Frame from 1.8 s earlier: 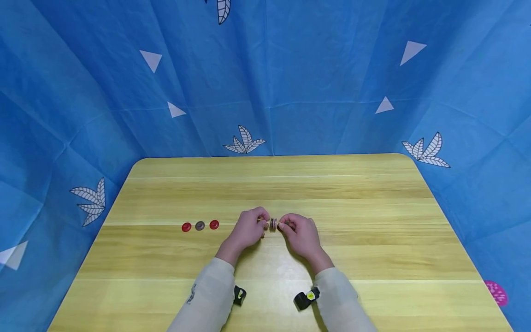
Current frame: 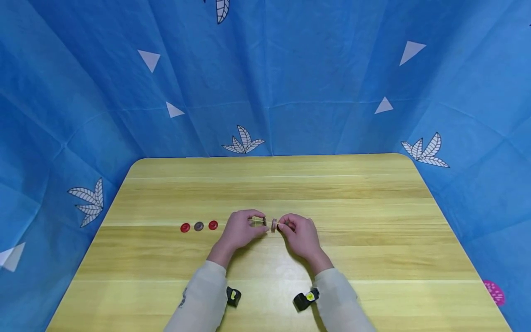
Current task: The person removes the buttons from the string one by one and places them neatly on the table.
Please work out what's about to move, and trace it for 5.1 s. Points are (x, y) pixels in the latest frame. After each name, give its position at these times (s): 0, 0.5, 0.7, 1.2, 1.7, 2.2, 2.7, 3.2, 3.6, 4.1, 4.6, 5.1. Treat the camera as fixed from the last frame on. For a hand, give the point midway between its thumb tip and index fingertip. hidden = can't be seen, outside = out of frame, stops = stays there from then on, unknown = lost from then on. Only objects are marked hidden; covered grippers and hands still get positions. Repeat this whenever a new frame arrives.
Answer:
dark gray-brown button: (265, 221) (255, 220) (249, 218) (234, 218) (216, 213) (206, 212) (198, 216) (190, 220) (201, 229) (209, 236) stops
yellow string: (261, 221) (260, 220) (259, 220) (250, 219) (245, 219) (242, 219) (240, 220) (253, 223) stops
left hand: (269, 222) (259, 220) (255, 219) (239, 217) (223, 215) (212, 212) (203, 216) (197, 219) (207, 229) (214, 236) stops

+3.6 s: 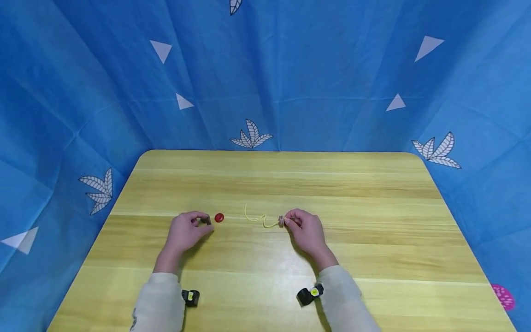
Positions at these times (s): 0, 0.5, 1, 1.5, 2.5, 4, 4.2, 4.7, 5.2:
dark gray-brown button: (208, 221) (215, 229) stops
yellow string: (261, 218) (260, 219) (261, 218) (262, 217) (272, 224) (276, 220) (276, 219) (273, 217) (272, 216)
left hand: (214, 222) (220, 230) (222, 230) (223, 227) (273, 222) (278, 222) stops

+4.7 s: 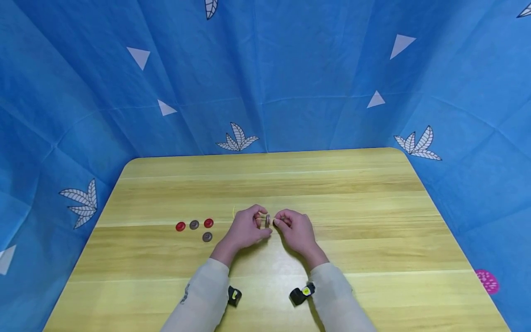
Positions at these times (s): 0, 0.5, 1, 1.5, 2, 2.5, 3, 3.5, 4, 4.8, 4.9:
pale pink button: (267, 220) (266, 220) (252, 218) (238, 218) (225, 218) (215, 219) (203, 219) (190, 222) (191, 233) stops
yellow string: (262, 219) (261, 218) (257, 218) (250, 219) (245, 218) (240, 219) (237, 219) (235, 220) (237, 228) stops
left hand: (272, 222) (270, 221) (256, 219) (244, 218) (231, 218) (220, 219) (209, 219) (197, 222) (196, 232) stops

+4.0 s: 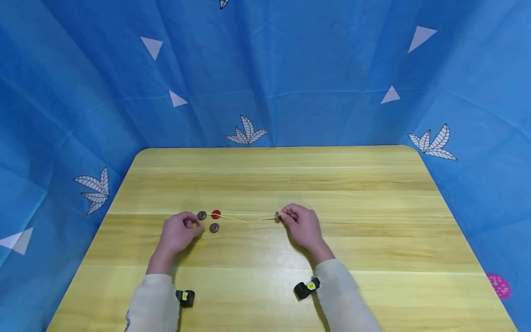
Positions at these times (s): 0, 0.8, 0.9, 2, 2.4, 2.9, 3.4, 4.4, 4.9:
yellow string: (244, 221) (243, 222) (243, 221) (252, 220) (266, 218) (233, 218) stops
left hand: (204, 224) (204, 227) (204, 227) (247, 212) (264, 213) (278, 216) (280, 216) (275, 215) (279, 215)

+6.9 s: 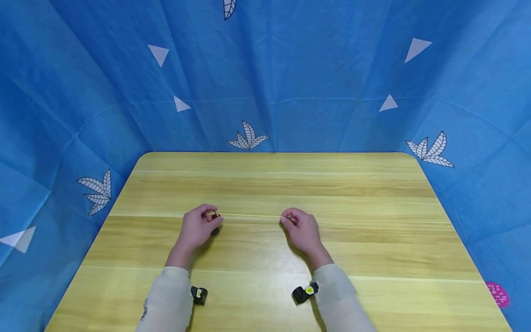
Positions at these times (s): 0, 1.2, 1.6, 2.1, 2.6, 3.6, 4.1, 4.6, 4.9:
pale pink button: (217, 215) (183, 223) (185, 228) (186, 230) stops
yellow string: (247, 215) (244, 220) (244, 221) (244, 221) (244, 221) (245, 221) (255, 223) (234, 219) (234, 219)
left hand: (223, 214) (190, 223) (190, 229) (192, 230) (192, 229) (201, 217) (247, 211) (278, 219) (280, 218)

